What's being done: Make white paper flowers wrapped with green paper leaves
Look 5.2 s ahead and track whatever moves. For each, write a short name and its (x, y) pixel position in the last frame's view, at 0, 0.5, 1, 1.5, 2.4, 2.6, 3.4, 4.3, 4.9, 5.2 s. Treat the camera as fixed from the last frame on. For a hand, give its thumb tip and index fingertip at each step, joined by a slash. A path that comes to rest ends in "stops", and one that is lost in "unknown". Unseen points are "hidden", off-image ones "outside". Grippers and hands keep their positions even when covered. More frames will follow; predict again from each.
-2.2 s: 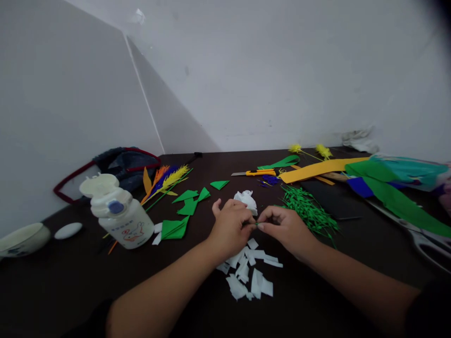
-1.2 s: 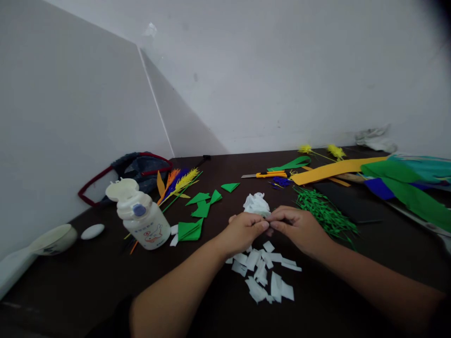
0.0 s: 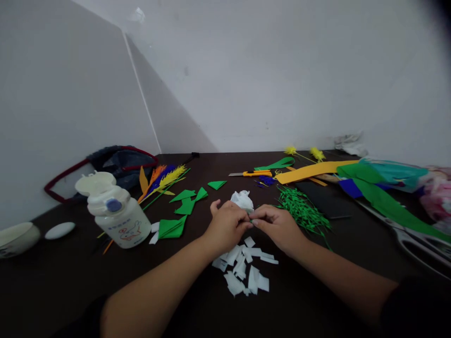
twisted green paper piece: (250, 222) (253, 220) (257, 218) (257, 220) (251, 222) (251, 222) (254, 219) (262, 221) (265, 221) (267, 221)
left hand: (250, 226)/(248, 228) (250, 221)/(250, 224) (257, 222)/(254, 222) (257, 220)/(258, 230) (254, 226)/(248, 230) (255, 225)/(249, 229) (258, 225)/(252, 233) (267, 226)/(263, 235) (268, 225)/(266, 235) (268, 227)/(267, 238)
right hand: (255, 222)/(249, 219) (256, 219)/(255, 220) (261, 214)/(262, 220) (261, 215)/(261, 221) (253, 219)/(257, 228) (254, 217)/(259, 228) (259, 216)/(252, 210) (263, 217)/(266, 222) (266, 212)/(268, 218) (262, 209)/(273, 217)

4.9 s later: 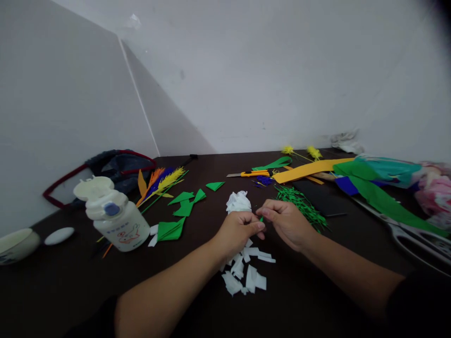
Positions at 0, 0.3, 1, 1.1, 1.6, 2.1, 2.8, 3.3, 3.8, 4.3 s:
twisted green paper piece: (261, 221) (263, 221) (265, 223) (266, 223) (259, 218) (261, 222) (258, 220) (259, 223) (289, 190) hidden
left hand: (264, 224)/(263, 235) (265, 226)/(264, 237) (263, 234)/(260, 241) (263, 235)/(260, 237) (262, 221)/(258, 227) (263, 226)/(258, 231) (260, 225)/(255, 231) (257, 228)/(252, 231) (246, 215)/(241, 223) (220, 197)/(221, 203)
right hand: (262, 212)/(264, 217) (259, 209)/(269, 216) (258, 205)/(276, 216) (259, 204)/(277, 215) (261, 208)/(258, 209) (257, 211)/(270, 219) (258, 210)/(265, 218) (258, 208)/(269, 220) (291, 187)/(290, 194) (261, 208)/(256, 202)

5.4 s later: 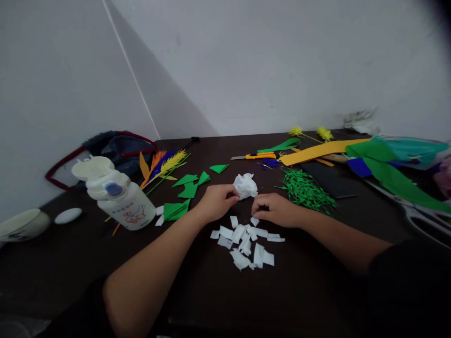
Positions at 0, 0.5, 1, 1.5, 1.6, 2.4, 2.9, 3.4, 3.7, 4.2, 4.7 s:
small white paper piece: (254, 221) (255, 201) (256, 197) (253, 199) (254, 199) (252, 194) (253, 196) (251, 201) (249, 202) hidden hidden
left hand: (237, 199)/(239, 200) (255, 206)/(252, 202) (252, 215)/(249, 215) (256, 198)/(249, 196) (256, 197)/(249, 195) (254, 192)/(251, 197) (255, 197)/(252, 202) (246, 200)/(248, 203) (203, 174)/(205, 175) (259, 229)/(259, 227) (259, 228)/(260, 230)
right hand: (256, 215)/(254, 218) (255, 197)/(255, 199) (256, 193)/(258, 194) (254, 196)/(252, 197) (254, 195)/(252, 196) (254, 195)/(252, 195) (256, 197)/(248, 195) (254, 203)/(260, 201) (254, 200)/(251, 203) (258, 196)/(259, 200) (256, 198)/(256, 200)

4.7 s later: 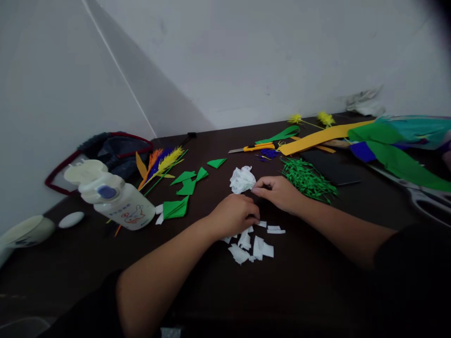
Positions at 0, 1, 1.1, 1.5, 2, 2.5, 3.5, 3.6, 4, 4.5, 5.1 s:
white paper rectangle: (261, 223) (243, 191) (245, 191) (250, 192) (248, 189) (249, 186) (247, 184) (247, 188) (251, 190) hidden hidden
green paper triangle: (187, 188) (187, 188) (187, 188) (187, 188) (187, 188) (187, 188) (187, 188) (187, 188) (187, 188) (189, 187) (210, 189)
left hand: (258, 221)/(259, 223) (242, 192)/(240, 197) (244, 191)/(242, 196) (252, 193)/(253, 192) (251, 186)/(249, 191) (249, 185)/(246, 193) (249, 186)/(247, 195) (241, 184)/(241, 191) (180, 185)/(178, 185) (186, 190)/(183, 187) (206, 187)/(202, 191)
right hand: (254, 191)/(254, 193) (252, 205)/(251, 208) (253, 198)/(248, 198) (253, 192)/(246, 184) (250, 191)/(244, 185) (253, 185)/(241, 182) (253, 188)/(245, 188) (253, 189)/(251, 192) (252, 191)/(260, 200) (249, 196)/(253, 200) (223, 188)/(221, 185)

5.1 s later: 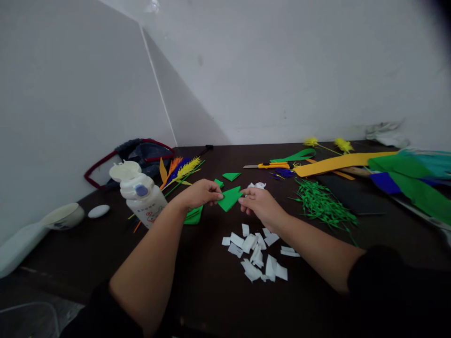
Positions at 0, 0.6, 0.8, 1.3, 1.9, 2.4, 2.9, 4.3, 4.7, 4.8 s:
green paper triangle: (229, 199) (220, 208) (221, 209) (220, 209) (250, 203) (253, 193) (259, 196) (255, 195) (256, 198) (257, 198)
green paper triangle: hidden hidden hidden (207, 189) (216, 206) stops
left hand: (225, 197)/(219, 200) (224, 200)/(222, 198) (228, 207)/(226, 202) (208, 182)/(208, 184) (255, 210)/(256, 206) (259, 196)/(261, 200) (268, 202)/(268, 209) (264, 199)/(260, 200) (261, 202)/(263, 207) (261, 202)/(262, 208)
right hand: (240, 200)/(238, 197) (229, 204)/(232, 206) (230, 204)/(232, 205) (230, 206)/(233, 207) (260, 200)/(261, 199) (271, 199)/(280, 209) (261, 210)/(276, 216) (267, 199)/(268, 205) (266, 202)/(260, 201) (267, 202)/(260, 202)

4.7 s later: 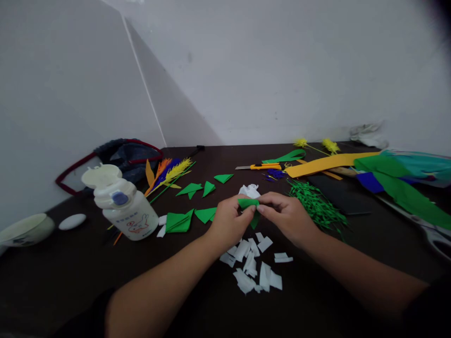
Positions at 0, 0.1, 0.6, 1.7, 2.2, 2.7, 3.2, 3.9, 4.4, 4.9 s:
green paper triangle: (249, 205) (249, 205) (251, 206) (252, 203) (254, 209) (259, 205) (257, 206) (255, 208) (253, 208) (254, 215)
left hand: (254, 207)/(256, 212) (254, 207)/(255, 213) (253, 210)/(257, 216) (254, 205)/(255, 211) (261, 217)/(259, 214) (254, 207)/(253, 212) (257, 212)/(254, 207) (253, 207)/(251, 209) (249, 211)/(255, 213) (253, 215)/(254, 221)
right hand: (259, 207)/(253, 206) (260, 207)/(252, 208) (261, 210)/(260, 211) (260, 205)/(253, 206) (262, 213)/(262, 210) (267, 202)/(264, 196) (259, 210)/(257, 207) (259, 209)/(255, 209) (258, 211)/(255, 211) (259, 215)/(253, 218)

